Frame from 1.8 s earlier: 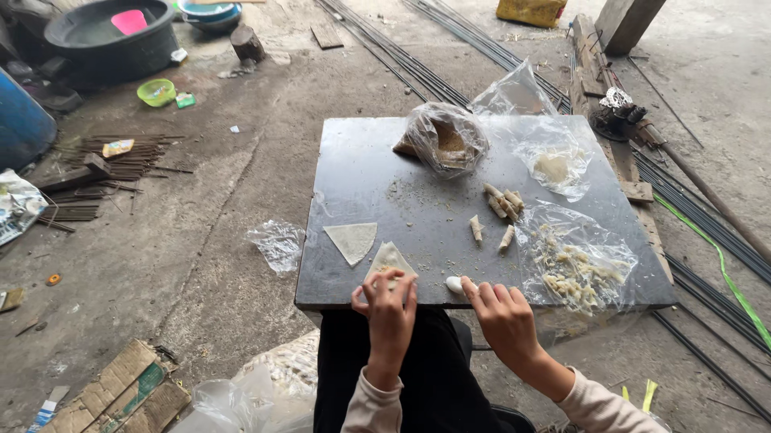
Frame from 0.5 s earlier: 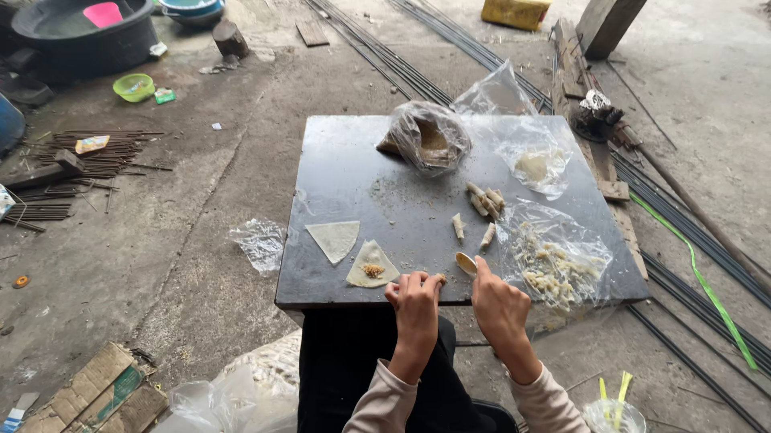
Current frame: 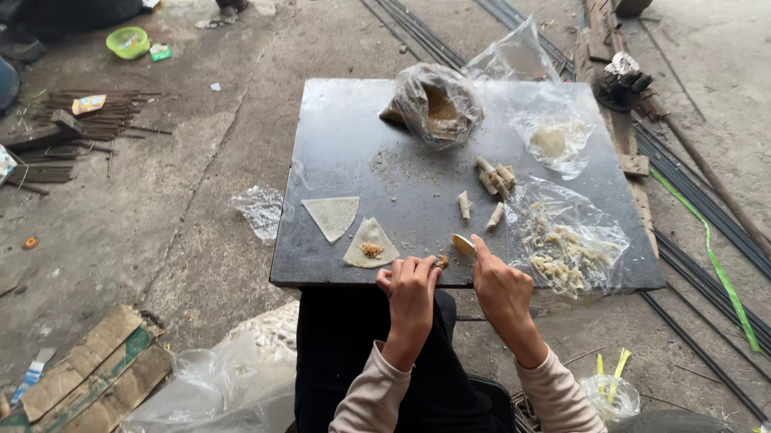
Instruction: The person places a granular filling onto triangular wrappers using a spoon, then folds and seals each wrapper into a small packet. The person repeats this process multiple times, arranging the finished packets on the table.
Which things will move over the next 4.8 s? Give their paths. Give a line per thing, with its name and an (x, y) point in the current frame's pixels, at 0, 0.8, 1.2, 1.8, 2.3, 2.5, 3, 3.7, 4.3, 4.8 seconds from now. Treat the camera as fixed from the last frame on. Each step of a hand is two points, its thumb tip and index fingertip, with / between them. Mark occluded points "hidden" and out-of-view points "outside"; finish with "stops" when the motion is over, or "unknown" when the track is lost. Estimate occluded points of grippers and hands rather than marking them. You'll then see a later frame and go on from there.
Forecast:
white plastic spoon: (465, 248) (381, 249) (429, 213) (432, 220) stops
pale wrapper with filling: (370, 247) (370, 247) (370, 247) (368, 241) (364, 240) (361, 239) stops
left hand: (439, 270)/(434, 258) (277, 325)/(279, 307) (336, 264)/(330, 257) (353, 262)/(356, 250) (354, 258)/(353, 249) (353, 253)/(350, 247) stops
right hand: (477, 258)/(477, 235) (407, 254)/(393, 229) (430, 231)/(437, 198) (370, 262)/(370, 236) (364, 262)/(363, 245) (360, 256)/(361, 243) (361, 246)/(366, 241) (363, 252)/(358, 244) (360, 243)/(362, 241) (364, 249)/(361, 242)

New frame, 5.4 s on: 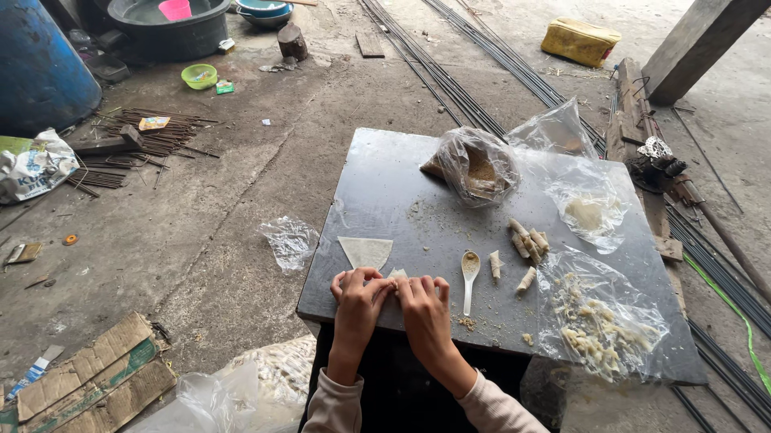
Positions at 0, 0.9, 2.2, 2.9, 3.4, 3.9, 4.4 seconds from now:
right hand: (403, 293)/(399, 279) (408, 296)/(406, 280) (617, 373)/(602, 351) (430, 287)/(391, 282) (430, 278)/(390, 282) (403, 294)/(400, 283) (397, 292)/(395, 277)

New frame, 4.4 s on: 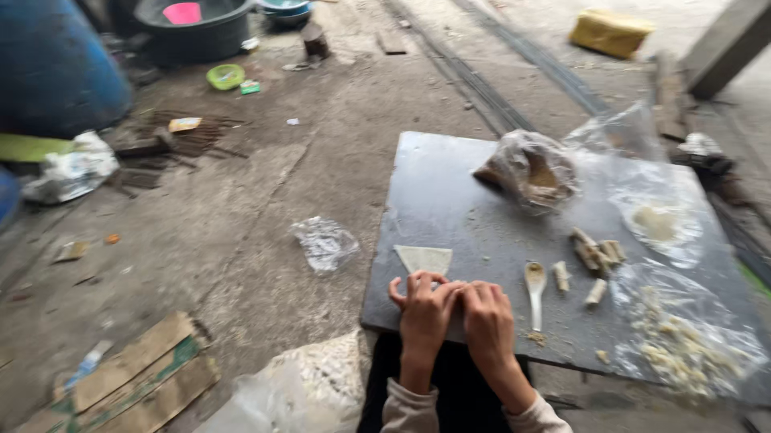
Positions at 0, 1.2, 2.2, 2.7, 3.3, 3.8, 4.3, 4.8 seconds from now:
pale wrapper with filling: (459, 290) (509, 266) (613, 297) stops
pale triangular wrapper: (424, 260) (427, 265) (474, 308) (474, 307) (469, 308) (485, 296) (503, 330) (508, 299)
left hand: (458, 295)/(457, 291) (439, 291)/(437, 276) (471, 328)/(470, 318) (468, 325)/(466, 310) (463, 318)/(461, 311) (456, 310)/(456, 299) (506, 353)/(509, 325) (502, 287)/(506, 283)
right hand: (466, 303)/(463, 287) (513, 277)/(519, 259) (541, 314)/(556, 293) (504, 330)/(502, 309) (484, 329)/(487, 316) (497, 306)/(500, 277) (521, 349)/(517, 326) (588, 350)/(587, 329)

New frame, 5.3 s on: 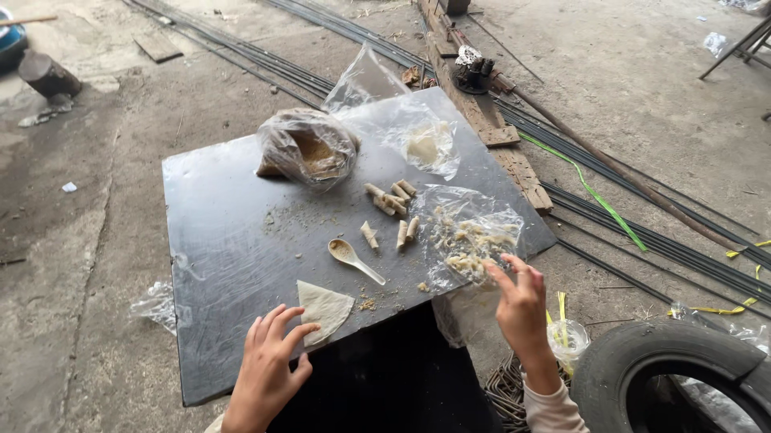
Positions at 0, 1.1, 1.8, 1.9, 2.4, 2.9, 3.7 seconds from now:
left hand: (308, 353)/(315, 325) (427, 241)/(437, 233) (315, 342)/(306, 318) (309, 342)/(304, 328) (300, 339)/(292, 337) (289, 341)/(283, 339) (299, 343)/(293, 336)
right hand: (506, 286)/(488, 263) (510, 294)/(493, 290) (357, 291)/(317, 291) (348, 293)/(307, 290) (332, 276)/(292, 269) (339, 272)/(305, 260) (367, 259)/(371, 247)

